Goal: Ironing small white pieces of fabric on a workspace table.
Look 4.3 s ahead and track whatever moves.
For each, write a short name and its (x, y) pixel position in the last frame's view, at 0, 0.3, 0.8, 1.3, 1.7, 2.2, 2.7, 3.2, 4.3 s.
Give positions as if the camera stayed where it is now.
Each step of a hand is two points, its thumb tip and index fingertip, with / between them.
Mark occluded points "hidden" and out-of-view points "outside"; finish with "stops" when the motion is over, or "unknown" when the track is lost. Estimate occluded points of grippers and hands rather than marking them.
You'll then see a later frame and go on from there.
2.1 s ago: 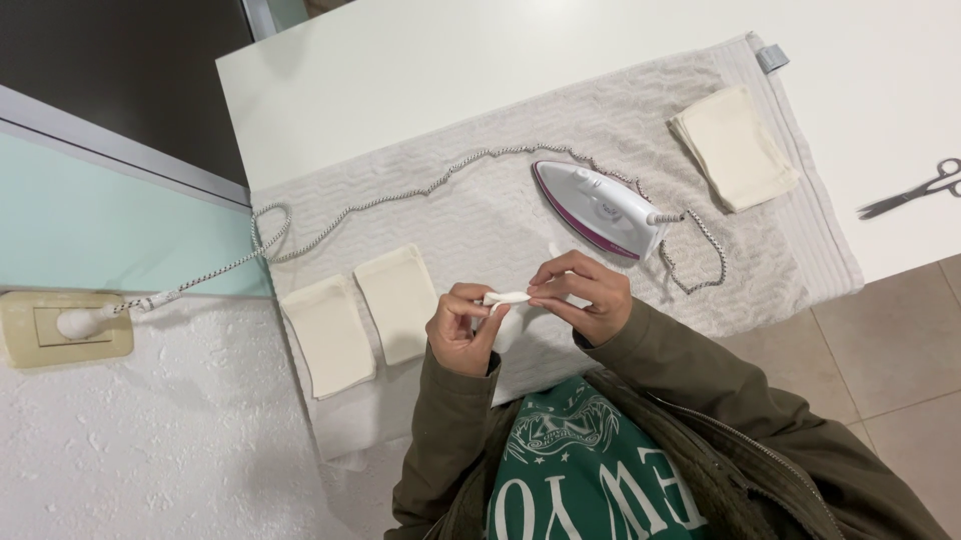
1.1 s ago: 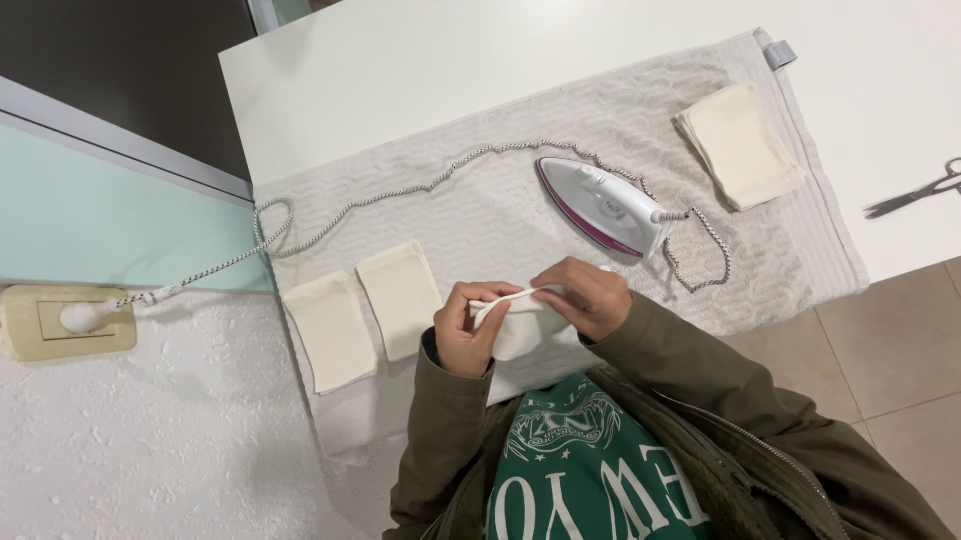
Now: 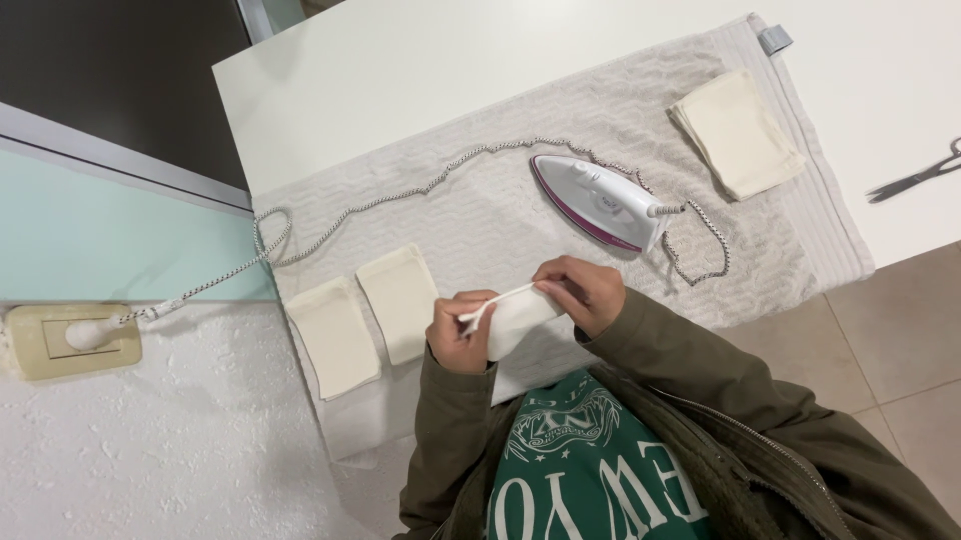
left hand: (493, 303)/(474, 308) (479, 305)/(471, 306) (502, 302)/(494, 294) (500, 318)/(477, 299) (496, 342)/(496, 322) (502, 338)/(480, 313) (513, 333)/(518, 325) (531, 342)/(534, 316) (549, 325)/(531, 287)
right hand: (541, 289)/(540, 279) (567, 294)/(568, 286) (560, 302)/(550, 289) (526, 344)/(508, 305) (522, 357)/(499, 317) (572, 343)/(540, 322) (563, 347)/(545, 326) (555, 340)/(551, 322) (565, 303)/(563, 290)

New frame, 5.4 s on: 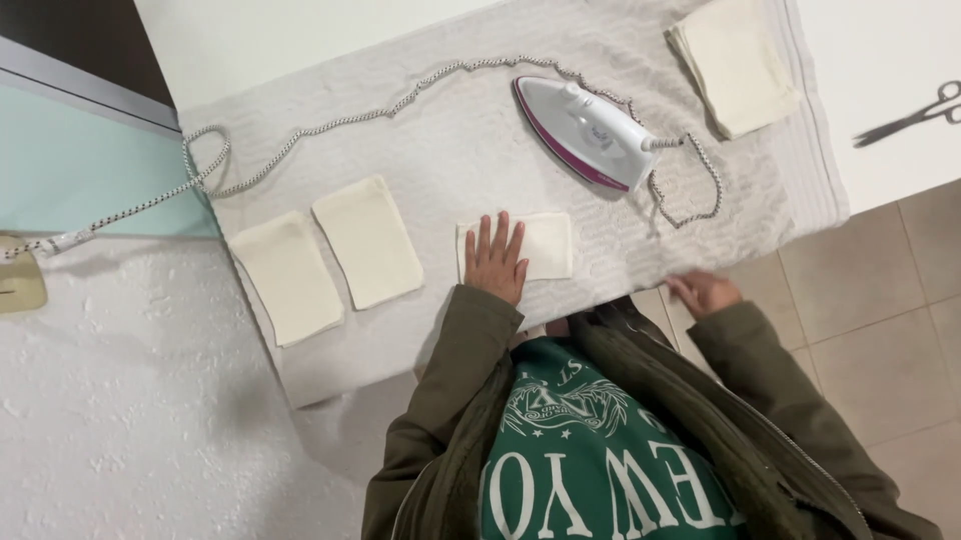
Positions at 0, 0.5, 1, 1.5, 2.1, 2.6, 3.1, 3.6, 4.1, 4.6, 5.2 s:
white and purple iron: (587, 135) (573, 154) (504, 245) (508, 240) (540, 214) (486, 265) (485, 251) (488, 246) (497, 245) (507, 242) (520, 237)
left hand: (526, 260)/(521, 223) (516, 286)/(501, 251) (478, 307)/(471, 288) (476, 313)/(473, 292) (451, 312)/(446, 293) (446, 309)/(442, 295) (444, 312)/(442, 293) (440, 308)/(442, 294) (446, 250)/(449, 216) (440, 252)/(446, 214) (437, 255)/(447, 214)
right hand: (670, 286)/(669, 283) (568, 138)/(594, 117) (482, 265)/(507, 233) (488, 251)/(520, 227) (527, 222)/(555, 210) (473, 262)/(498, 240) (469, 248)/(501, 236) (479, 247)/(511, 241) (498, 238)/(517, 223) (507, 236)/(521, 213) (521, 233)/(539, 212)

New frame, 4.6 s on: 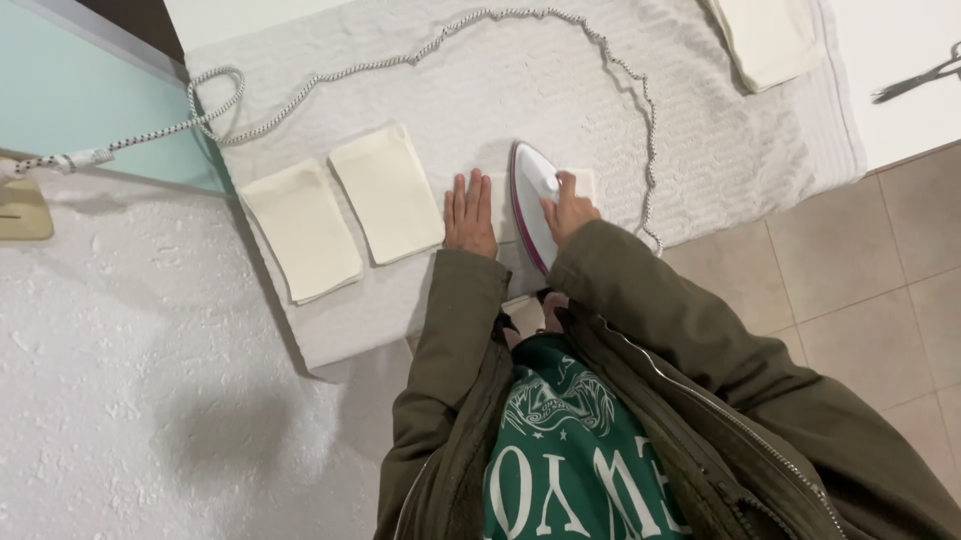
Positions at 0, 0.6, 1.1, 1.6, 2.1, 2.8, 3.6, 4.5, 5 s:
white and purple iron: (544, 206) (557, 200) (568, 197) (583, 198) (602, 203) (623, 170) (512, 231) (516, 209) (532, 215)
left hand: (474, 215)/(483, 174) (471, 218)/(483, 174) (473, 217)/(484, 175) (469, 216)/(483, 174) (472, 215)/(482, 175) (468, 221)/(476, 179) (477, 267)/(478, 261) (476, 270)/(477, 262) (481, 244)/(480, 213)
right hand: (543, 199)/(559, 174) (558, 196)/(577, 174) (571, 191)/(589, 170) (588, 190)/(603, 171) (606, 189)/(625, 168) (623, 164)/(643, 137) (508, 215)/(514, 187) (513, 204)/(524, 179) (529, 206)/(542, 181)

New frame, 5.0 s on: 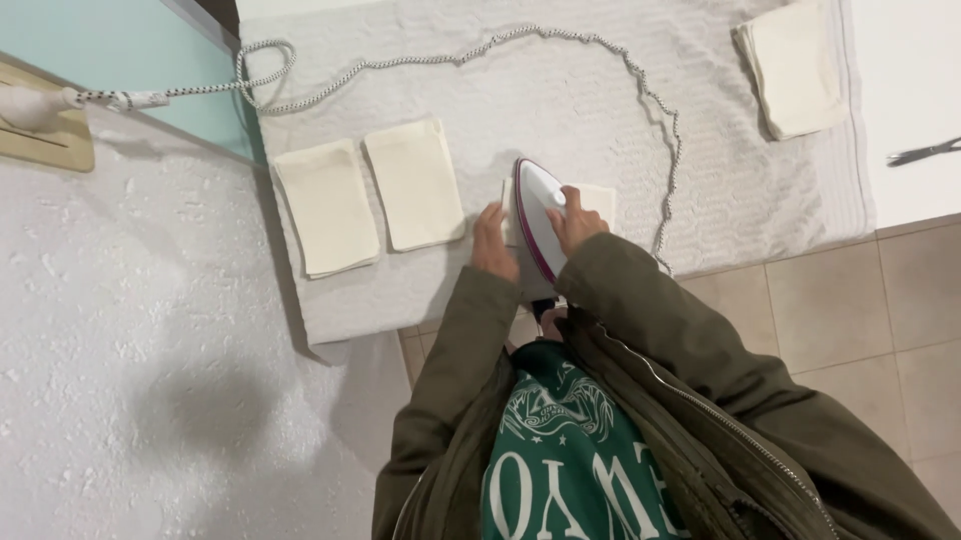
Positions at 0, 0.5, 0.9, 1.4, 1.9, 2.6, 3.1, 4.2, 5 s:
small white fabric piece: (578, 206) (578, 206) (578, 206) (578, 206) (578, 206) (578, 206) (578, 206) (567, 200) (582, 162)
white and purple iron: (548, 219) (557, 217) (558, 204) (575, 202) (589, 198) (605, 197) (614, 194) (692, 157) (703, 173)
left hand: (497, 240)/(501, 209) (518, 211)/(506, 176) (521, 217)/(515, 180) (523, 211)/(514, 175) (522, 211)/(515, 175) (520, 210)/(512, 173) (518, 210)/(511, 172) (515, 198)/(507, 186) (514, 222)/(526, 201)
right hand: (547, 210)/(562, 188) (558, 210)/(572, 190) (560, 202)/(577, 186) (580, 195)/(595, 182) (593, 189)/(610, 175) (611, 183)/(627, 168) (620, 179)/(639, 165) (575, 200)/(568, 188) (710, 165)/(736, 149)

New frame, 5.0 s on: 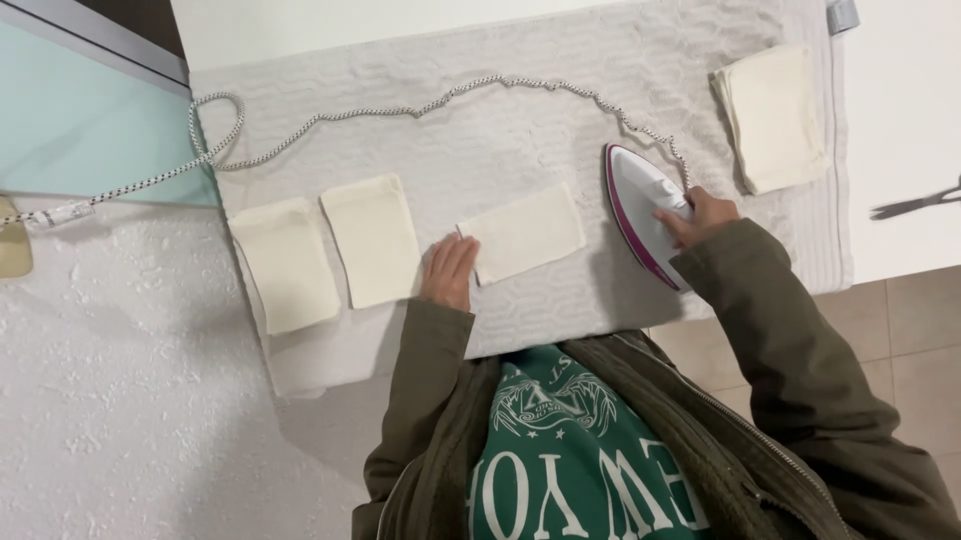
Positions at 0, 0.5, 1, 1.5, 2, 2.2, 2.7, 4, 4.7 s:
white and purple iron: (655, 218) (496, 256) (488, 228) (501, 243) (497, 241) (495, 239) (499, 230) (513, 218) (532, 217)
left hand: (465, 268)/(477, 248) (452, 310)/(467, 290) (455, 321)/(470, 300) (451, 321)/(464, 298) (449, 319)/(465, 295) (450, 318)/(465, 295) (447, 320)/(465, 296) (478, 254)/(461, 216) (477, 253)/(459, 216)
right hand: (660, 211)/(686, 195) (498, 260)/(522, 244) (485, 235)/(515, 230) (490, 226)/(523, 226) (489, 226)/(521, 226) (492, 230)/(521, 230) (497, 227)/(529, 225) (510, 215)/(542, 220) (530, 205)/(562, 205)

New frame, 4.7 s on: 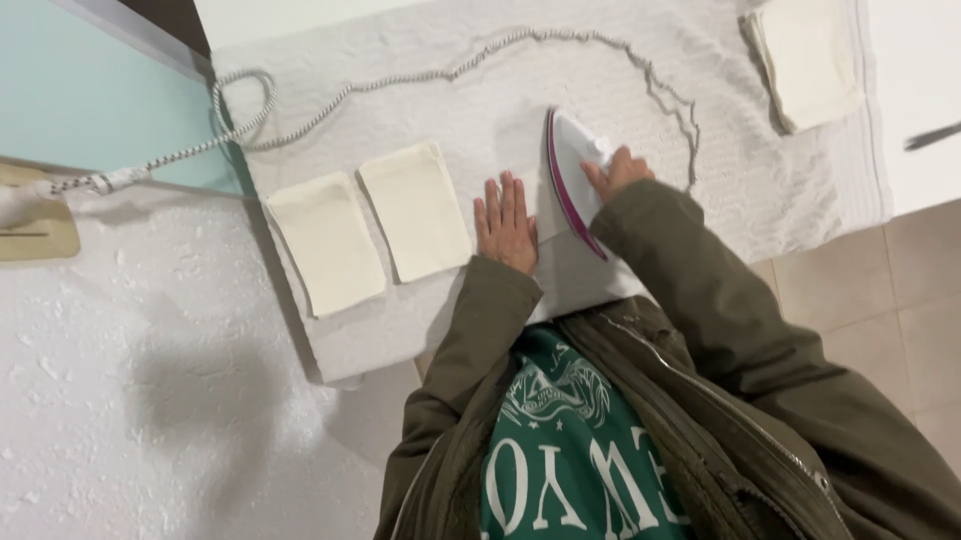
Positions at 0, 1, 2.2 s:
small white fabric piece: (542, 202) (542, 202) (440, 215)
white and purple iron: (586, 177) (646, 166) (719, 162)
left hand: (532, 216)/(514, 178) (527, 212)/(509, 177) (444, 257)/(446, 234)
right hand: (582, 165)/(614, 163) (645, 153)/(676, 153) (444, 153)/(438, 163)

